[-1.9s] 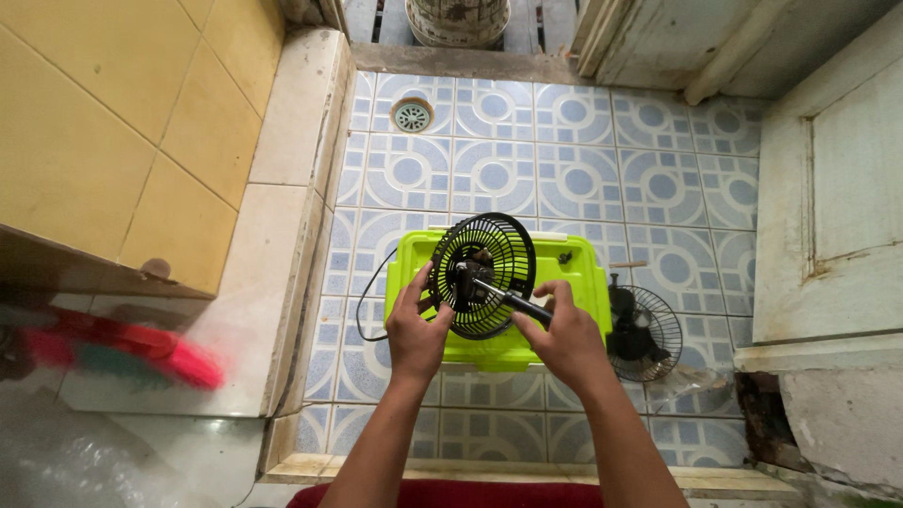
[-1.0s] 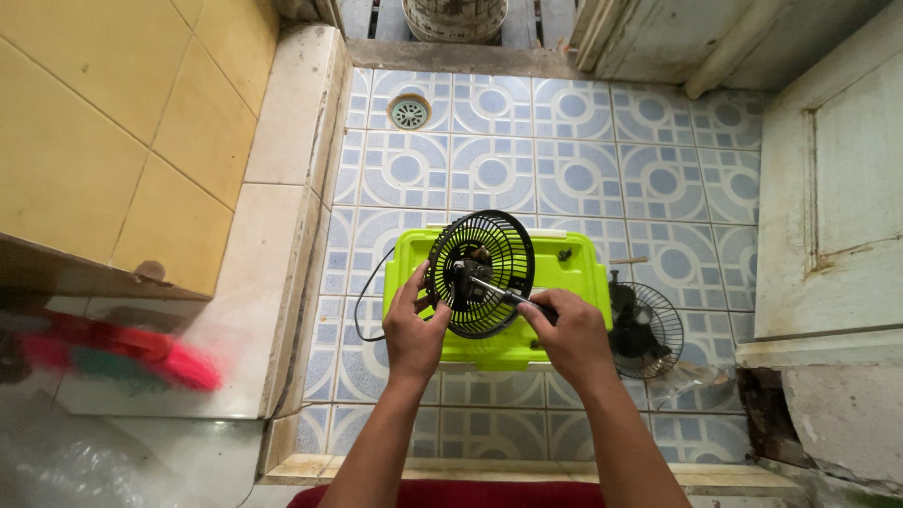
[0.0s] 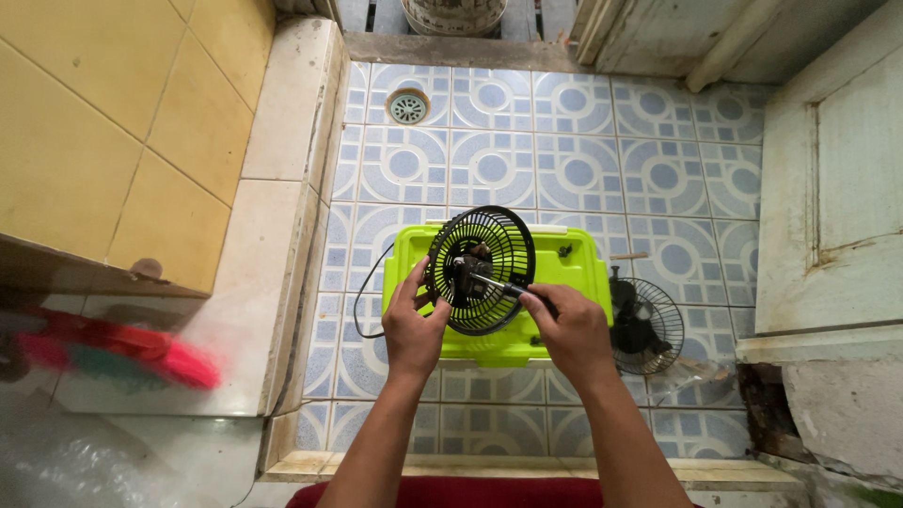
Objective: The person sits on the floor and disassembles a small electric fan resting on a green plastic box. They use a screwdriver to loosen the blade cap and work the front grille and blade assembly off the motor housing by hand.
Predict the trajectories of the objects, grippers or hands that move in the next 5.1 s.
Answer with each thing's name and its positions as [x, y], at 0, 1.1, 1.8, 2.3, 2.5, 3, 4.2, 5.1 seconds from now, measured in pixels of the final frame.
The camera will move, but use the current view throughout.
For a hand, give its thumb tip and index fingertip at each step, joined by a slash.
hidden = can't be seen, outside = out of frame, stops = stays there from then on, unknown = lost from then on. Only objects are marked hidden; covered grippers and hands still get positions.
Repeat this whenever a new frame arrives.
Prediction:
right hand: [524, 296]/[531, 288] [522, 303]/[534, 303] [527, 308]/[541, 295] [523, 306]/[538, 293] [519, 304]/[536, 309] [525, 299]/[537, 295] stops

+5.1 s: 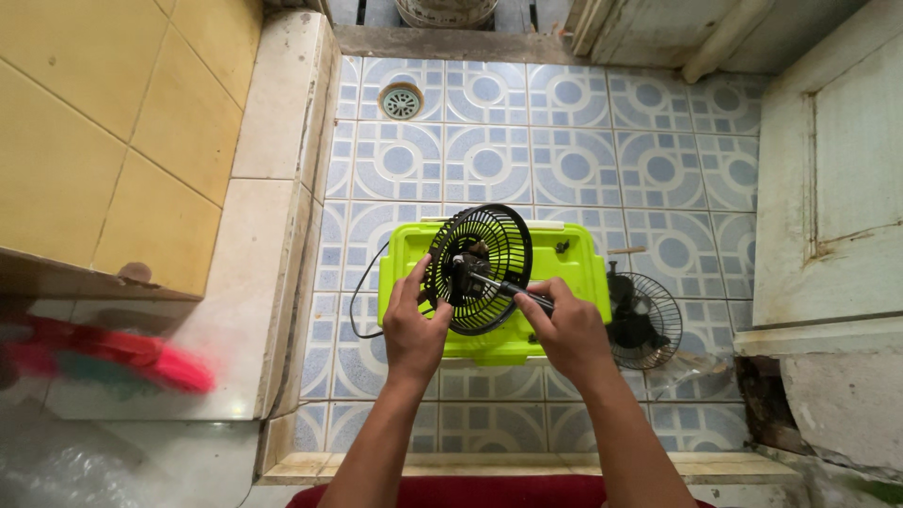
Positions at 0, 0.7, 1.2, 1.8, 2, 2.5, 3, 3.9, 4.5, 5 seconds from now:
right hand: [519, 297]/[533, 293] [519, 307]/[530, 299] [520, 316]/[529, 295] [520, 310]/[531, 292] [522, 308]/[529, 295] [522, 314]/[533, 301] [526, 297]/[530, 299] [513, 306]/[518, 289] stops

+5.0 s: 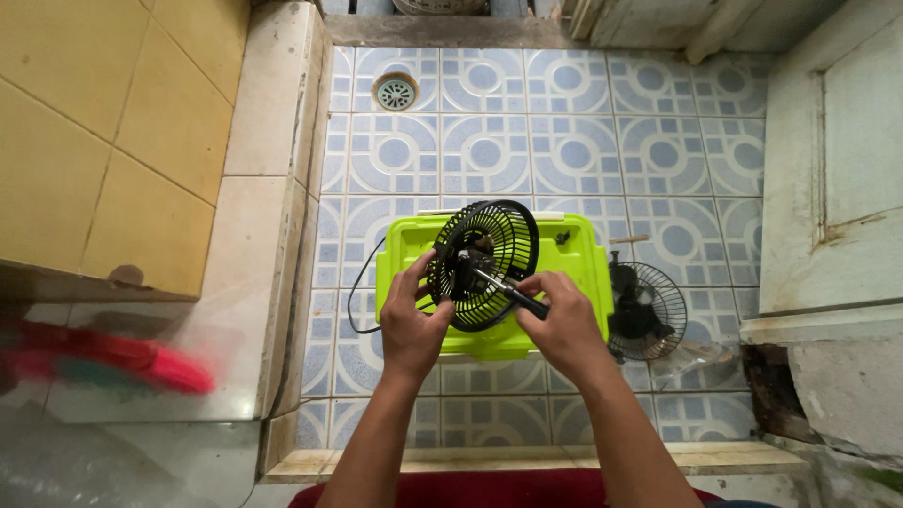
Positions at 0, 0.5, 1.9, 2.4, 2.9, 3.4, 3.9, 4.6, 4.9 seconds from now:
black-handled screwdriver: [512, 292] [509, 290] [504, 296] [488, 299] [544, 287] [544, 315] [532, 310] [504, 315] [508, 317]
left hand: [448, 300]/[430, 249] [448, 300]/[430, 250] [448, 304]/[434, 254] [441, 294]/[418, 252] [446, 291]/[410, 272] [456, 322]/[429, 296] [475, 325]/[473, 292] [463, 318]/[467, 295] [471, 324]/[473, 301]
right hand: [518, 304]/[522, 286] [514, 293]/[510, 294] [503, 305]/[512, 296] [490, 314]/[491, 298] [536, 276]/[536, 263] [541, 301]/[535, 287] [504, 295]/[512, 296] [483, 322]/[488, 305] [494, 322]/[497, 312]

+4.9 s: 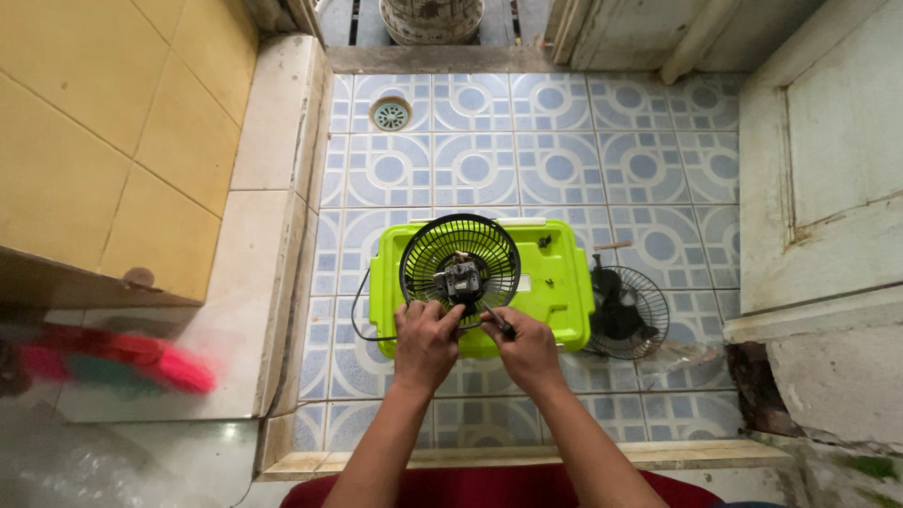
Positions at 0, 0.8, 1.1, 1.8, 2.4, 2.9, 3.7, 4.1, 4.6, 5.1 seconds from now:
black-handled screwdriver: [498, 320] [539, 313] [530, 318] [560, 301] [521, 304] [485, 322] [486, 322] [482, 321] [494, 317] [488, 322]
left hand: [462, 328]/[464, 305] [455, 336]/[402, 291] [462, 339]/[425, 335] [468, 336]/[454, 347] [480, 327]/[479, 313] [464, 318]/[460, 301] [463, 323]/[462, 305] [464, 319]/[446, 295] [419, 304]/[393, 291] [443, 311]/[420, 282]
right hand: [484, 325]/[488, 315] [522, 333]/[527, 318] [519, 331]/[526, 324] [537, 317]/[538, 319] [510, 315]/[500, 304] [490, 330]/[485, 323] [488, 334]/[475, 308] [486, 334]/[467, 301] [501, 326]/[483, 297] [499, 340]/[479, 313]

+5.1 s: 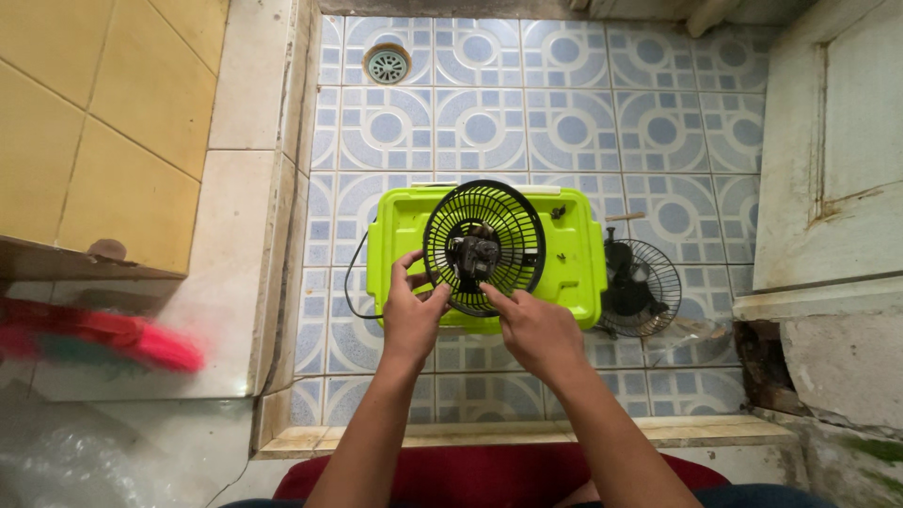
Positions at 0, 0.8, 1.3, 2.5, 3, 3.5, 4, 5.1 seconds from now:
small black fan with rear grille and motor: [483, 248] [497, 250] [502, 251] [487, 246] [482, 245] [478, 244] [472, 244] [462, 241]
black-handled screwdriver: [492, 296] hidden hidden [499, 291] [497, 291] [496, 288] [493, 286] [460, 244]
left hand: [445, 285]/[421, 253] [466, 291]/[443, 253] [471, 293]/[450, 256] [454, 286]/[431, 250] [449, 284]/[426, 250] [443, 283]/[419, 250] [437, 283]/[413, 253] [456, 297]/[437, 269]
right hand: [504, 315]/[483, 287] [500, 312]/[484, 285] [496, 311]/[486, 285] [505, 308]/[502, 291] [503, 302]/[500, 291] [501, 293]/[503, 282] [497, 290]/[504, 281] [461, 264]/[471, 254]

